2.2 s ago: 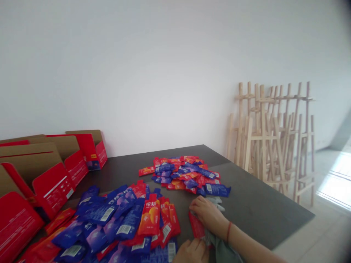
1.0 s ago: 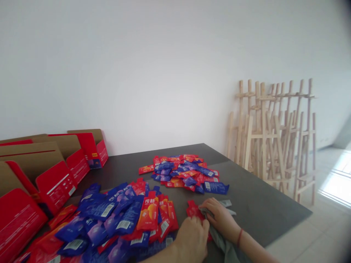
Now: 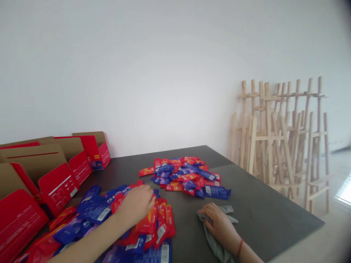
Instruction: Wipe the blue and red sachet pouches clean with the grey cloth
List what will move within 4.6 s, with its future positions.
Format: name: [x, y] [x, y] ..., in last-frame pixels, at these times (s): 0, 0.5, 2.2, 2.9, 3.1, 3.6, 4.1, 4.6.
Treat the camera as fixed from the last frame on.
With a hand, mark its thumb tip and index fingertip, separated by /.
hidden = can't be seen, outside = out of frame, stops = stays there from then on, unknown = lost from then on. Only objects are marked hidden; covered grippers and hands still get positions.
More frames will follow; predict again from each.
grey cloth: [217, 237] [216, 233] [216, 217] [229, 242] [233, 247] [230, 253] [222, 223] [228, 244]
blue sachet pouch: hidden hidden hidden [210, 236] [205, 225] [200, 227] [200, 222] [199, 216]
left hand: [151, 197]/[149, 202] [195, 197]/[195, 200] unknown
right hand: [208, 222]/[198, 217] [208, 216]/[200, 212] [206, 236]/[198, 240] [218, 210]/[211, 202] [219, 212]/[211, 207] [206, 221]/[195, 222] [213, 249]/[201, 252] [206, 208]/[197, 206]

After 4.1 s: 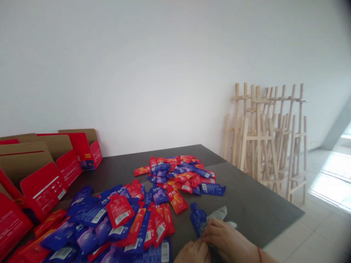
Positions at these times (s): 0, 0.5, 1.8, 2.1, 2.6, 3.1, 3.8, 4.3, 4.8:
grey cloth: [219, 218] [224, 239] [194, 205] [197, 205] [201, 212] [205, 216] [214, 220] [214, 227] [212, 229]
blue sachet pouch: [198, 219] [199, 215] [158, 215] [158, 212] [150, 205] [137, 200] [173, 211] [165, 211] [165, 218]
red sachet pouch: hidden hidden hidden hidden hidden hidden [197, 217] [190, 219] [185, 210]
right hand: [211, 244]/[200, 248] [203, 206]/[194, 204] [198, 234]/[184, 204] [194, 216]/[183, 204] [195, 214]/[184, 204] [200, 205]/[189, 200] [207, 205]/[197, 203] [207, 222]/[193, 223] [195, 216]/[186, 217]

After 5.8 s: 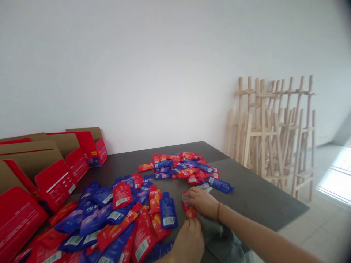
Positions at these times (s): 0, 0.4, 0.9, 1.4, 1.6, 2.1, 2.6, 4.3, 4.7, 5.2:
grey cloth: [220, 237] [223, 227] [220, 226] [224, 240] [224, 241] [225, 234] [219, 234] [217, 219] [219, 217] [223, 229]
red sachet pouch: [189, 210] [189, 202] [207, 209] [192, 205] [192, 207] [193, 206] [190, 211] [151, 205] stops
red sachet pouch: hidden hidden hidden hidden hidden hidden hidden hidden [186, 170] [196, 211]
left hand: [200, 235]/[197, 226] [202, 226]/[201, 223] [205, 207]/[204, 207] [204, 245]/[208, 230] [203, 248]/[207, 233] [202, 240]/[204, 234] [202, 245]/[204, 236] [161, 193]/[161, 196] [182, 174]/[183, 176] [184, 199]/[193, 192]
right hand: [190, 207]/[184, 206] [212, 205]/[202, 206] [210, 199]/[200, 197] [204, 214]/[196, 216] [194, 205]/[189, 205] [205, 227]/[200, 228] [188, 201]/[185, 202] [215, 201]/[203, 195] [216, 201]/[203, 195] [214, 204]/[201, 200]

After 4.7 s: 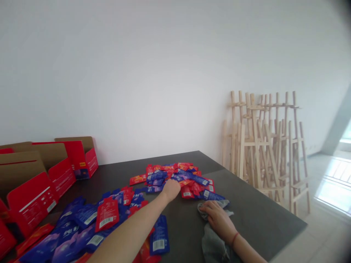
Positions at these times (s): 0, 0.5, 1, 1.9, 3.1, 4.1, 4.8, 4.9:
grey cloth: [215, 238] [220, 253] [214, 258] [212, 253] [218, 247] [212, 240] [217, 234] [217, 235]
red sachet pouch: [180, 183] [190, 231] [182, 226] [185, 229] [182, 222] [123, 197] [151, 203] [151, 203]
red sachet pouch: hidden hidden [186, 192] [186, 192] [186, 192] [186, 196] [183, 226] [183, 221]
left hand: [176, 187]/[177, 190] [177, 218]/[187, 208] outside/[198, 254] outside/[200, 258] [196, 261]/[197, 246] [126, 216]/[137, 218] [185, 229]/[191, 218] [191, 227]/[192, 220]
right hand: [211, 218]/[198, 212] [210, 222]/[196, 218] [181, 225]/[176, 225] [185, 215]/[177, 215] [206, 220]/[194, 219] [191, 211]/[186, 212] [214, 211]/[202, 203] [213, 212]/[201, 204]

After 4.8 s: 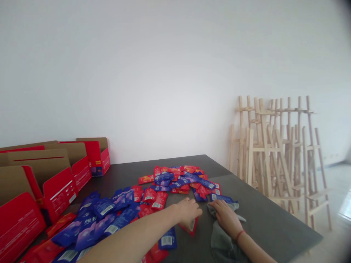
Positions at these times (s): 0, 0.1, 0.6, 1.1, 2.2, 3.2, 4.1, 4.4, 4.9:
grey cloth: [224, 237] [224, 238] [226, 248] [221, 243] [215, 251] [224, 245] [213, 233] [214, 229] [213, 228]
left hand: [192, 229]/[198, 218] [198, 227]/[199, 220] [198, 255]/[198, 233] outside/[202, 247] [203, 262]/[202, 254] [205, 254]/[201, 227] [164, 219]/[156, 217] [170, 201]/[164, 194] [161, 207]/[155, 199]
right hand: [220, 214]/[208, 205] [220, 214]/[208, 206] [216, 223]/[201, 215] [205, 233]/[193, 234] [189, 234]/[188, 233] [212, 221]/[200, 221] [208, 209]/[197, 205] stops

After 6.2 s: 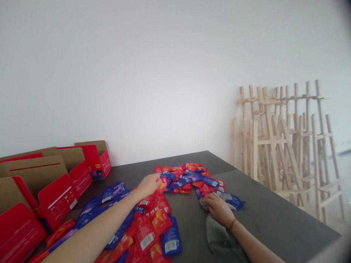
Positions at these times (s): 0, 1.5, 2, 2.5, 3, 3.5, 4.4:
grey cloth: [222, 235] [219, 247] [215, 223] [219, 228] [221, 249] [217, 250] [232, 245]
red and orange sachet pouch: [161, 186] [193, 223] [193, 218] [194, 219] [195, 224] [193, 225] [201, 231]
left hand: [160, 182]/[160, 185] [203, 262]/[202, 257] outside/[203, 257] outside/[203, 255] outside/[201, 257] outside/[199, 259] [199, 229]/[207, 224]
right hand: [212, 208]/[201, 204] [194, 213]/[191, 213] [196, 239]/[194, 238] [201, 244]/[196, 243] [200, 216]/[192, 213] [193, 223]/[191, 223] [224, 212]/[211, 208]

